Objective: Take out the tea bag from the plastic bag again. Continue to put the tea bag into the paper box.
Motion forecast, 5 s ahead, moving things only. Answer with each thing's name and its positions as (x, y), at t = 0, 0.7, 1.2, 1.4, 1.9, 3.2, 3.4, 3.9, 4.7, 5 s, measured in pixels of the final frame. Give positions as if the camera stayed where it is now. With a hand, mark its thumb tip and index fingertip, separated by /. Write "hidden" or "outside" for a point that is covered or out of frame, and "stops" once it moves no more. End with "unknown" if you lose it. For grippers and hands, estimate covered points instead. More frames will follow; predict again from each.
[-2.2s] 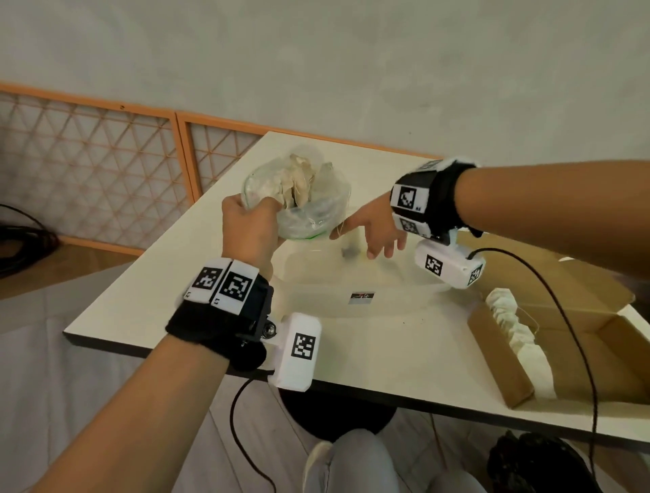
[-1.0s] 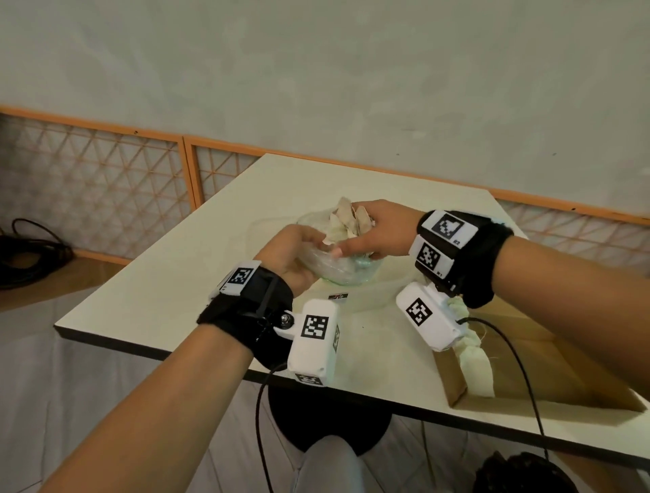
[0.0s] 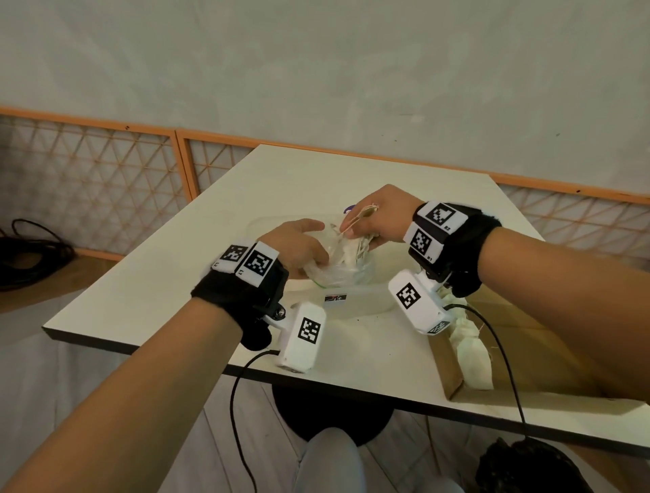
bunch of tea bags: (356, 234) (347, 203) (324, 210) (341, 225) (317, 223) (284, 222) (277, 223) (305, 217) (451, 241) (486, 275)
brown paper box: (518, 348) (518, 348) (518, 348) (518, 348) (518, 348) (518, 348) (518, 348) (518, 348) (515, 322) (521, 324)
left hand: (323, 268)/(330, 236) (313, 274)/(313, 247) (310, 164)/(347, 177) (347, 175)/(366, 183) (326, 201)/(332, 196) (296, 211)/(290, 213) (288, 215)/(284, 214) (329, 205)/(333, 204) (474, 217)/(469, 211) (510, 257)/(509, 247)
right hand: (345, 235)/(339, 229) (349, 215)/(342, 192) (320, 223)/(303, 208) (336, 228)/(326, 194) (359, 212)/(348, 195) (323, 254)/(342, 256) (328, 220)/(329, 225) (338, 197)/(322, 193) (557, 287)/(569, 270) (565, 334)/(567, 321)

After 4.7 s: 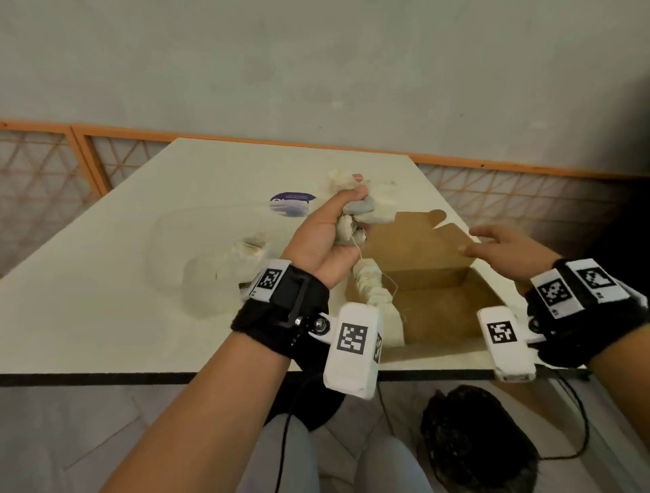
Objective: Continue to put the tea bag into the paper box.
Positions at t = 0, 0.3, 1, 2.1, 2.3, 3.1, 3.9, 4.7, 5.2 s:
bunch of tea bags: (350, 215) (386, 244) (381, 267) (398, 281) (401, 277) (396, 286) (396, 281) (388, 280) (385, 282)
brown paper box: (425, 285) (430, 286) (411, 289) stops
white tea bag: hidden hidden (423, 271) (436, 273) (435, 274) (423, 258) (432, 269) stops
left hand: (368, 191)/(362, 185) (403, 224)/(402, 216) (397, 251)/(402, 254) (425, 265)/(417, 276) (427, 256)/(418, 257) (434, 276)/(426, 272) (417, 259)/(419, 271) (420, 255)/(414, 250) (415, 264)/(409, 263)
right hand: (454, 248)/(464, 233) (463, 288)/(466, 277) (425, 266)/(428, 264) (437, 258)/(441, 271) (439, 260)/(441, 268) (430, 262)/(423, 258) (438, 259)/(439, 289) (429, 266)/(426, 261) (444, 265)/(442, 267)

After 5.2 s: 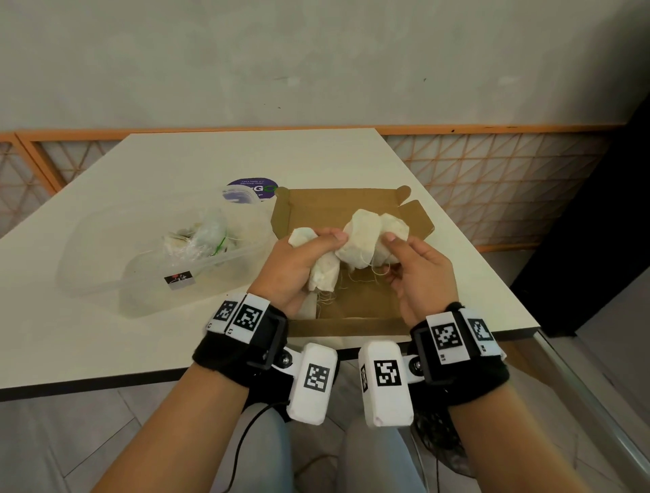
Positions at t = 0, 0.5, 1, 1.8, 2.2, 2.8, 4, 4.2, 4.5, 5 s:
white tea bag: (368, 239) (361, 245) (367, 247) (360, 254) (361, 251) (354, 246) (352, 245) (352, 250) stops
left hand: (348, 238)/(344, 238) (347, 246)/(347, 246) (362, 244)/(347, 239) (367, 236)/(353, 242) (354, 227)/(344, 243) (352, 248)/(344, 249) (346, 247)/(341, 239) (353, 254)/(340, 244) stops
right hand: (383, 235)/(379, 238) (368, 232)/(358, 246) (358, 245)/(356, 241) (361, 249)/(354, 244) (359, 250)/(353, 242) (368, 241)/(356, 242) (365, 247)/(363, 240) (360, 255)/(355, 243) (366, 243)/(359, 237) (361, 247)/(368, 238)

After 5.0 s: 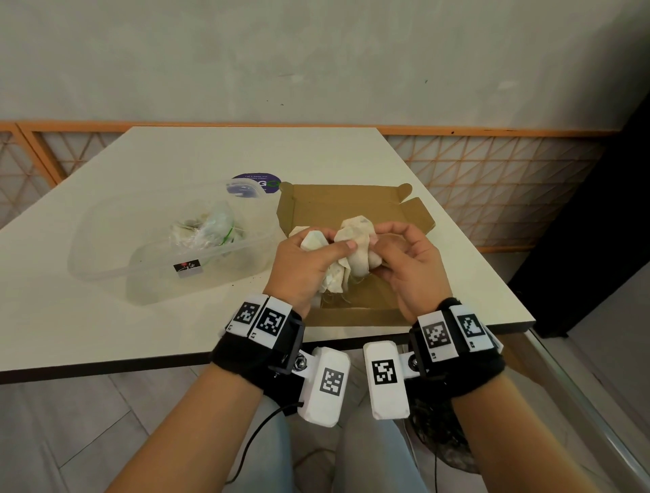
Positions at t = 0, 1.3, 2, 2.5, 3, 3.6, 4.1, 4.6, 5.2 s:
bunch of tea bags: (327, 262) (324, 264) (327, 263) (326, 260) (326, 262) (321, 263) (259, 278) (260, 285) (260, 285)
white tea bag: (357, 244) (362, 252) (362, 250) (362, 246) (360, 242) (355, 246) (342, 257) (340, 262) (339, 263)
left hand: (355, 244)/(343, 239) (347, 236)/(348, 235) (350, 235)/(351, 236) (340, 223)/(343, 223) (355, 235)/(354, 231) (349, 238)/(346, 233) (267, 241)/(276, 235) (264, 249)/(272, 245) (265, 253)/(273, 250)
right hand: (366, 240)/(373, 231) (369, 238)/(363, 231) (368, 235)/(368, 225) (373, 232)/(372, 233) (365, 227)/(367, 236) (345, 237)/(343, 223) (336, 249)/(341, 243) (337, 251)/(339, 247) (333, 247)/(334, 242)

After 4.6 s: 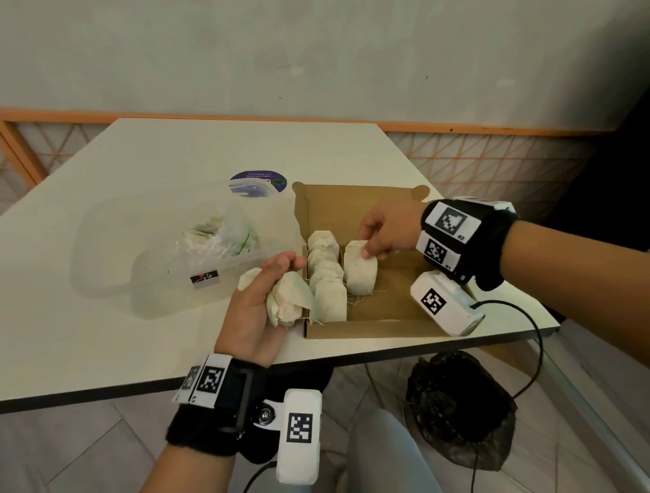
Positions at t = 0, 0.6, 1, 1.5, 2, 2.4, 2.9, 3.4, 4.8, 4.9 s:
bunch of tea bags: (284, 296) (286, 297) (285, 298) (307, 263) (315, 255) (327, 248) (332, 252) (333, 245) (306, 241) (307, 242)
white tea bag: (360, 267) (354, 268) (354, 258) (362, 261) (377, 266) stops
white tea bag: hidden hidden hidden hidden (357, 228) (384, 226) (374, 223) (380, 231) (386, 249) (395, 256)
left hand: (287, 257)/(296, 253) (291, 262)/(300, 258) (290, 262)/(302, 261) (310, 229)/(322, 239) (329, 228)/(328, 224) (340, 219)/(342, 220) (348, 220)/(349, 217) (362, 231)/(360, 223) (336, 215)/(335, 214) (308, 199)/(309, 200)
right hand: (359, 256)/(360, 252) (356, 253)/(356, 247) (355, 245)/(358, 230) (324, 303)/(312, 262) (366, 225)/(359, 246) (383, 228)/(382, 229) (378, 225)/(374, 220) (385, 231)/(378, 229) (387, 238)/(388, 234) (393, 244)/(394, 240)

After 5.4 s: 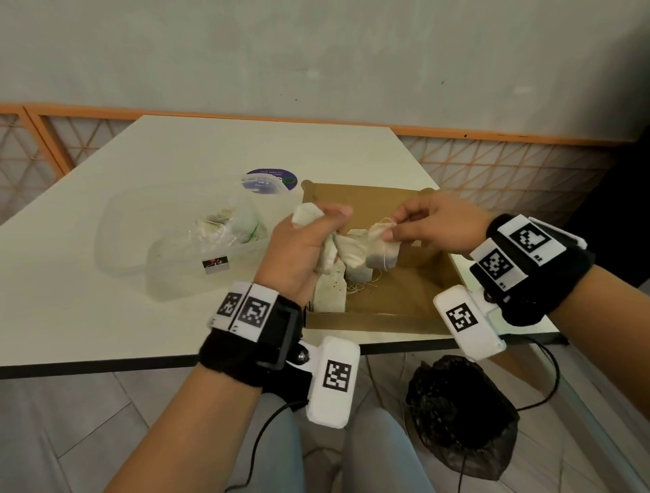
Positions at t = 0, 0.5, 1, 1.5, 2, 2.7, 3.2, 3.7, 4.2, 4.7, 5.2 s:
bunch of tea bags: (321, 240) (338, 258) (351, 272) (328, 257) (290, 245) (308, 250) (310, 252) (319, 249) (346, 246) (316, 251) (314, 252)
white tea bag: (382, 246) (406, 232) (405, 236) (419, 231) (377, 272) (360, 268) stops
white tea bag: hidden hidden hidden hidden (295, 232) (322, 232) (357, 219) (365, 214) (356, 218) (369, 280) (358, 283)
left hand: (348, 213)/(344, 212) (363, 238)/(363, 241) (394, 255)/(383, 256) (368, 228)/(380, 235) (272, 201)/(283, 195) (299, 218)/(306, 213) (311, 214)/(321, 210) (308, 209)/(333, 205) (345, 197)/(371, 201) (311, 222)/(319, 217) (307, 223)/(315, 217)
right hand: (380, 235)/(384, 234) (398, 220)/(403, 217) (398, 224)/(403, 221) (411, 221)/(416, 218) (377, 265)/(377, 258) (369, 231)/(369, 220) (366, 216)/(370, 214) (373, 206)/(369, 204) (352, 216)/(357, 216) (379, 278)/(368, 264) (359, 271)/(359, 267)

